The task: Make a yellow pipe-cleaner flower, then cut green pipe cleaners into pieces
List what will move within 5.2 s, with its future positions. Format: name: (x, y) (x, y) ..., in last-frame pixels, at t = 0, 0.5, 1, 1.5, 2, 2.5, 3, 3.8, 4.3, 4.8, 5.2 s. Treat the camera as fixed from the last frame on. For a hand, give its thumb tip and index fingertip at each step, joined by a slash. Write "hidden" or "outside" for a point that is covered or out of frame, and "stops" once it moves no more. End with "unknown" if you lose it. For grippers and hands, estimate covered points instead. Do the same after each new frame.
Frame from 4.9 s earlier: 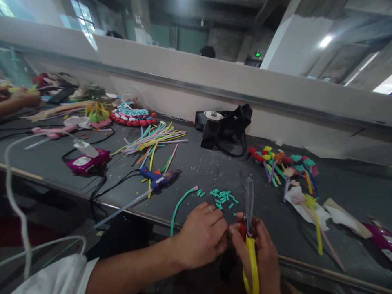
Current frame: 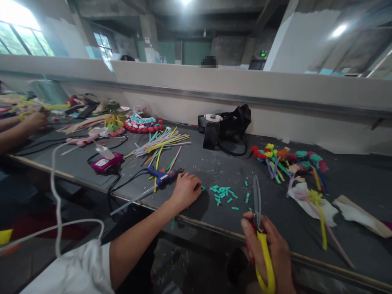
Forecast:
scissors with yellow and red handles: (259, 228) (256, 219) (250, 213) (244, 206) (231, 209) (222, 218) (220, 219) (220, 222) (241, 220) stops
short green pipe-cleaner piece: hidden hidden (222, 182) (223, 204) (211, 182) (205, 178) (205, 179) (205, 179) (219, 204) (221, 211) (222, 216)
left hand: (199, 186)/(201, 188) (214, 184)/(214, 187) (218, 184)/(219, 185) (222, 207)/(221, 210) (211, 189)/(211, 190) (205, 184)/(204, 184) (207, 184)/(205, 185) (206, 184)/(206, 185) (213, 205)/(213, 207) (219, 215)/(221, 217) (220, 218)/(218, 222)
right hand: (247, 223)/(247, 218) (243, 215)/(241, 212) unknown

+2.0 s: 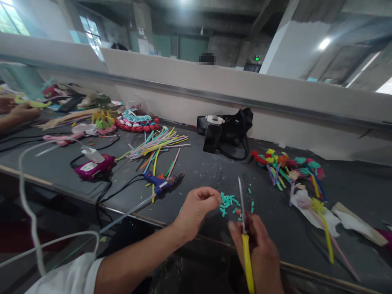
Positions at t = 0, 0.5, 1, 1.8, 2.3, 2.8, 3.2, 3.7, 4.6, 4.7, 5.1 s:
scissors with yellow and red handles: (244, 226) (233, 234) (231, 236) (230, 239) (257, 240) (256, 239) (258, 242) (245, 236) (232, 232) stops
short green pipe-cleaner piece: (222, 195) (216, 191) (217, 191) (217, 192) (232, 221) (234, 228) (235, 235) (221, 193) (216, 190) stops
left hand: (223, 203)/(222, 205) (217, 198)/(216, 198) (219, 198)/(216, 199) (218, 199)/(217, 199) (225, 222)/(226, 225) (232, 233)/(233, 236) (234, 237)/(231, 241) (222, 200)/(221, 200) (217, 196)/(216, 200) stops
right hand: (232, 225)/(239, 215) (224, 236)/(230, 224) (222, 237)/(228, 225) (222, 240)/(227, 227) (237, 234)/(245, 223) (243, 231)/(246, 225) (243, 232)/(244, 224) (234, 233)/(237, 224) stops

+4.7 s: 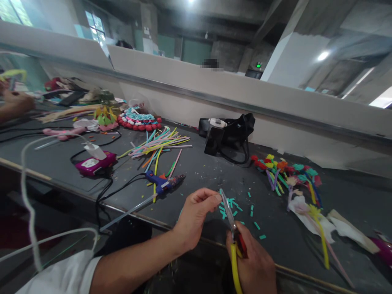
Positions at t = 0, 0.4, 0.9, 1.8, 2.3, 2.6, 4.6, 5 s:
scissors with yellow and red handles: (233, 234) (235, 236) (258, 233) (253, 236) (233, 236) (233, 237) hidden (254, 229)
short green pipe-cleaner piece: (220, 192) (222, 194) (224, 199) (227, 208) (220, 193) (220, 193) hidden hidden
short green pipe-cleaner piece: hidden hidden hidden hidden hidden hidden (239, 223) (232, 234)
left hand: (221, 198)/(219, 202) (222, 200)/(220, 205) (231, 231)/(229, 237) (229, 213)/(228, 215) (221, 200)/(219, 202) (222, 201)/(219, 202) (232, 223)/(234, 224) (224, 232)/(226, 233)
right hand: (232, 237)/(235, 224) (233, 236)/(235, 226) (240, 231)/(246, 221) (239, 233)/(242, 223) (226, 237)/(232, 225) (226, 237)/(231, 226) unknown

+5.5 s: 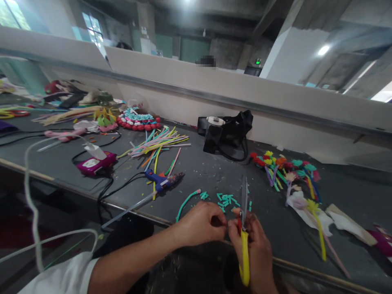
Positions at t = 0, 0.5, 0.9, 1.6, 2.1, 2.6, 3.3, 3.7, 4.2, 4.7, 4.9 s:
scissors with yellow and red handles: (244, 226) (240, 229) (232, 229) (231, 231) (232, 232) (232, 232) (233, 234) (252, 228) (254, 230) (244, 234) (232, 233)
short green pipe-cleaner piece: (228, 226) (218, 192) (216, 188) (214, 190) (215, 191) (215, 191) (215, 192) (230, 227) (232, 233) (220, 196) (215, 190)
left hand: (223, 231)/(226, 231) (220, 201)/(220, 204) (218, 195)/(216, 197) (217, 197)/(216, 200) (217, 198)/(215, 203) (218, 197)/(215, 203) (217, 197)/(213, 202) (221, 228)/(221, 231) (227, 236)/(227, 239) (220, 204)/(219, 207) (215, 195)/(214, 198)
right hand: (236, 221)/(237, 213) (229, 225)/(234, 217) (226, 231)/(230, 219) (228, 232)/(231, 220) (230, 234)/(232, 221) (228, 233)/(231, 221) (229, 233)/(231, 224) (235, 228)/(239, 219) (238, 228)/(241, 219) (233, 232)/(240, 221) (224, 235)/(231, 223)

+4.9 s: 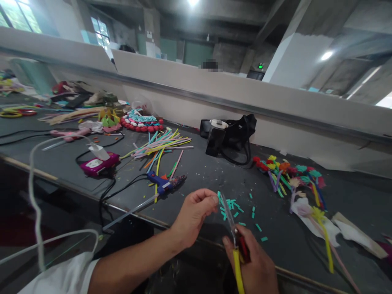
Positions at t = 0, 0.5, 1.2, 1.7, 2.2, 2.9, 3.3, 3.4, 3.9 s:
scissors with yellow and red handles: (235, 240) (232, 239) (234, 241) (248, 237) (259, 237) (240, 242) (230, 240) stops
short green pipe-cleaner piece: (219, 194) (218, 195) (218, 195) (229, 217) (225, 210) (221, 199) (216, 195) stops
left hand: (219, 200)/(217, 203) (218, 200)/(217, 204) (220, 201)/(217, 205) (224, 219)/(225, 224) (231, 240)/(229, 243) (221, 206)/(219, 206) (218, 201)/(215, 203) stops
right hand: (227, 242)/(234, 229) (224, 241)/(231, 228) (228, 242)/(232, 229) (231, 235)/(237, 226) (241, 233)/(246, 225) (231, 240)/(238, 228) (223, 239)/(229, 227) stops

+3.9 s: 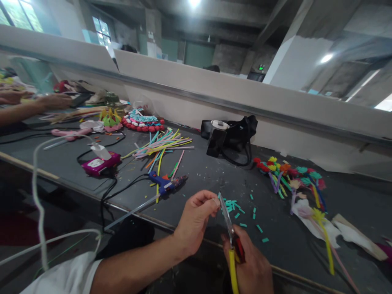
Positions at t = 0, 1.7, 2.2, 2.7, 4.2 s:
scissors with yellow and red handles: (232, 241) (274, 230) (280, 234) (316, 245) (256, 225)
right hand: (226, 240)/(230, 228) (262, 223)/(259, 220) (267, 227)/(264, 223) (298, 234)/(295, 229) (237, 222)/(243, 212)

